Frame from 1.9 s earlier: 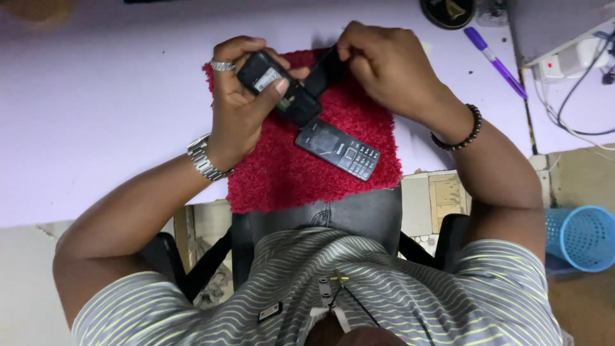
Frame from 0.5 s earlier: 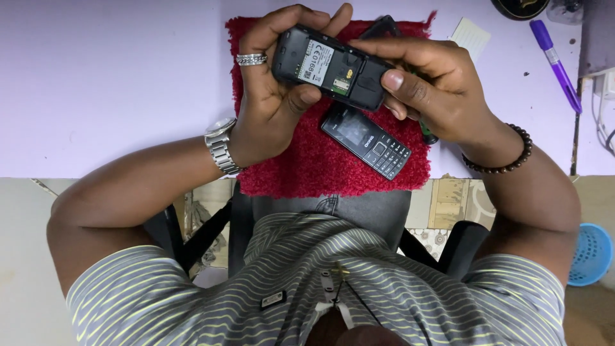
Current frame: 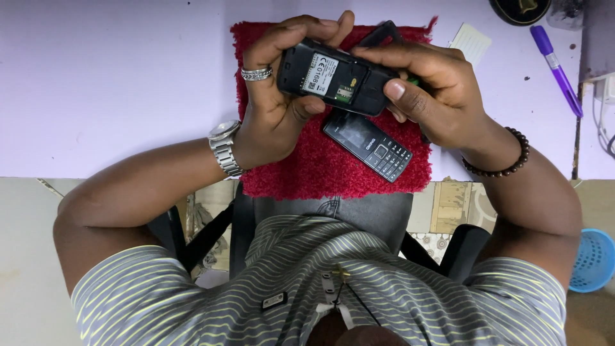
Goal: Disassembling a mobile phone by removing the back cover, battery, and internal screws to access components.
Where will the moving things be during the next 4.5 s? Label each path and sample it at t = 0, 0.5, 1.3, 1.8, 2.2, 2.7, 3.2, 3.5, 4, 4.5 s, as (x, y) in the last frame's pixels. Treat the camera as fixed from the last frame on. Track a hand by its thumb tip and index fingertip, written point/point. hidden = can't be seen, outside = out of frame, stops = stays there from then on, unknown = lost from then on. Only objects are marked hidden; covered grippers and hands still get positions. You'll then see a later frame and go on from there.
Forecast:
black phone with white CE label: (336, 78) (337, 69) (340, 70) (372, 88) (368, 82) (366, 73) (367, 75) (370, 78) (356, 93) (337, 87)
green screwdriver: (414, 81) (416, 100) (418, 129) (414, 117) (412, 121) hidden hidden hidden hidden hidden
left hand: (317, 99)/(300, 37) (337, 90)/(316, 4) (335, 104)/(311, 36) (350, 133)/(341, 67) (352, 126)/(336, 64) (343, 107)/(334, 50) (347, 111)/(335, 49) (350, 122)/(336, 60) (350, 136)/(331, 74) (355, 108)/(324, 87)
right hand: (387, 84)/(362, 52) (389, 95)/(377, 56) (401, 71)/(374, 45) (408, 39)/(382, 48) (406, 36)/(383, 46) (434, 49)/(402, 35) (431, 43)/(399, 38) (435, 43)/(402, 38) (388, 56)/(364, 56) (359, 81)/(351, 52)

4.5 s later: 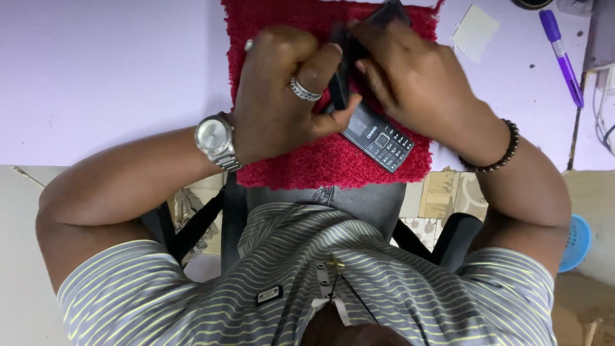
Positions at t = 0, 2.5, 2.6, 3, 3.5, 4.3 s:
black keypad phone: (373, 136) hidden hidden (414, 33) (325, 30) (318, 38)
dark grey phone back cover: hidden hidden hidden (502, 64) (335, 28) (382, 18)
green screwdriver: hidden hidden hidden (427, 97) (381, 83) hidden
left hand: (358, 93)/(326, 68) (412, 2)/outside outside (402, 39)/outside (329, 2)/outside (316, 16)/outside

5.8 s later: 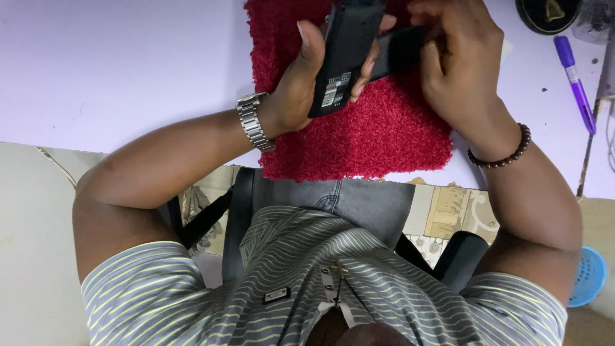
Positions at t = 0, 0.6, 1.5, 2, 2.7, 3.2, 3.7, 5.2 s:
black keypad phone: (344, 58) (367, 88) (360, 87) (368, 111) (351, 117) (341, 119) (342, 120) (327, 123)
dark grey phone back cover: (396, 52) (376, 46) stops
green screwdriver: hidden hidden hidden (464, 2) (426, 60) (451, 71) (394, 96) (384, 97)
left hand: (302, 34)/(392, 26) (331, 50)/(410, 69) (333, 37)/(406, 65) (378, 68)/(385, 127) (349, 144)/(336, 113) (343, 152)/(337, 115) (345, 148)/(332, 119) (341, 151)/(348, 110)
right hand: (439, 45)/(412, 16) (435, 44)/(410, 24) (434, 38)/(425, 1) (444, 3)/outside (426, 63)/(440, 52) (501, 52)/(514, 44) (420, 87)/(419, 81) (374, 111)/(384, 69)

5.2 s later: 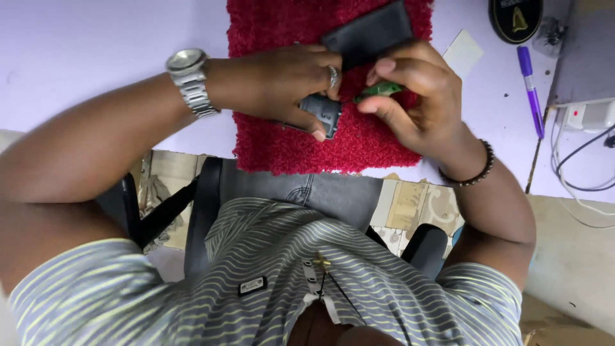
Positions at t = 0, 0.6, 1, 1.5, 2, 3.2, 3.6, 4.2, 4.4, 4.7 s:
black keypad phone: (315, 113) (319, 113) (312, 113) (317, 115) (317, 115) (317, 115) (317, 115) (292, 121) stops
dark grey phone back cover: (367, 35) (367, 35) (367, 35) (380, 28) (362, 58) (372, 65) (377, 66) (368, 68) stops
green screwdriver: (380, 90) (392, 78) (396, 75) (383, 92) (391, 81) (451, 27) (441, 44) (372, 120) (373, 120) (365, 126)
left hand: (325, 143)/(332, 100) (324, 145)/(335, 98) (342, 98)/(345, 71) (337, 98)/(352, 65) (333, 92)/(322, 80) (341, 76)/(346, 49) (358, 76)/(354, 70) (341, 112)/(367, 58) (341, 112)/(366, 65) (340, 112)/(362, 67)
right hand: (367, 104)/(383, 60) (377, 100)/(405, 47) (371, 102)/(394, 52) (382, 100)/(377, 72) (361, 97)/(390, 53) (421, 30)/outside (421, 51)/(478, 25) (348, 131)/(375, 96) (350, 131)/(379, 95) (355, 134)/(365, 110)

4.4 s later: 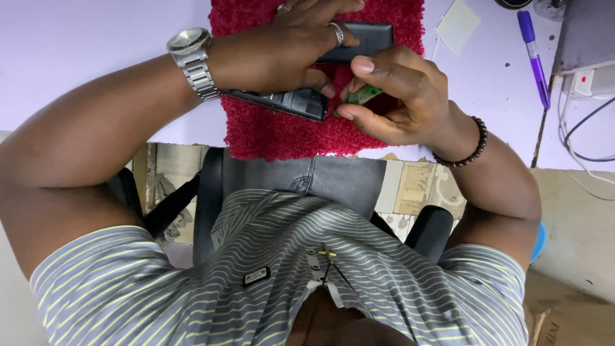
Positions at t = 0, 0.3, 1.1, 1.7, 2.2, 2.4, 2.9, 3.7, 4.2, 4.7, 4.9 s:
green screwdriver: (361, 95) (353, 102) (346, 114) (348, 108) (346, 106) (357, 94) (344, 107) (358, 94) (343, 115) (349, 110) (338, 115)
left hand: (332, 94)/(355, 43) (332, 93)/(352, 46) (330, 90)/(352, 44) (330, 80)/(349, 43) (335, 91)/(350, 44) (332, 88)/(350, 45) (332, 87)/(350, 46) (333, 93)/(351, 49) stops
right hand: (340, 110)/(363, 67) (345, 112)/(350, 83) (356, 103)/(341, 100) (347, 123)/(344, 98) (338, 120)/(343, 90) (351, 111)/(343, 77) (354, 120)/(347, 89) (360, 95)/(360, 62) (349, 117)/(346, 102) (353, 112)/(348, 94) (344, 118)/(345, 102)

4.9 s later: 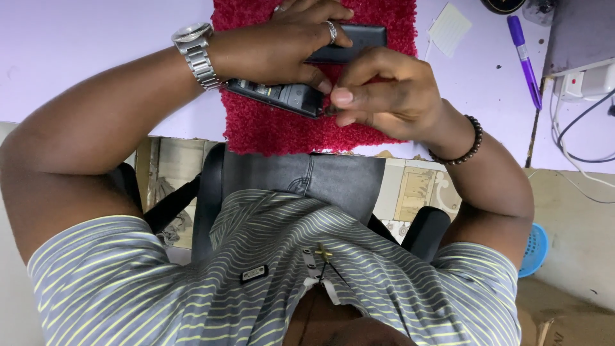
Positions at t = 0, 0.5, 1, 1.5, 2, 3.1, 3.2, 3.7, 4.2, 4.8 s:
black keypad phone: (276, 96) (274, 96) (275, 95) (274, 97) (275, 96) (276, 91) (290, 93) (290, 83) (284, 83) (286, 117)
green screwdriver: (333, 110) (340, 107) (346, 101) (343, 105) (356, 93) (420, 3) outside (430, 4) (374, 93) (345, 121)
left hand: (330, 93)/(348, 49) (331, 86)/(347, 50) (327, 87)/(347, 48) (326, 88)/(348, 48) (326, 92)/(347, 49) (300, 94)/(296, 59) (300, 114)/(295, 69) (331, 77)/(327, 47) (304, 68)/(314, 44) (297, 106)/(300, 78)
right hand: (339, 113)/(339, 95) (344, 125)/(336, 92) (347, 112)/(335, 86) (341, 112)/(337, 84) (343, 106)/(352, 67) outside outside (416, 0)/outside (362, 98)/(400, 81) (337, 130)/(354, 104)

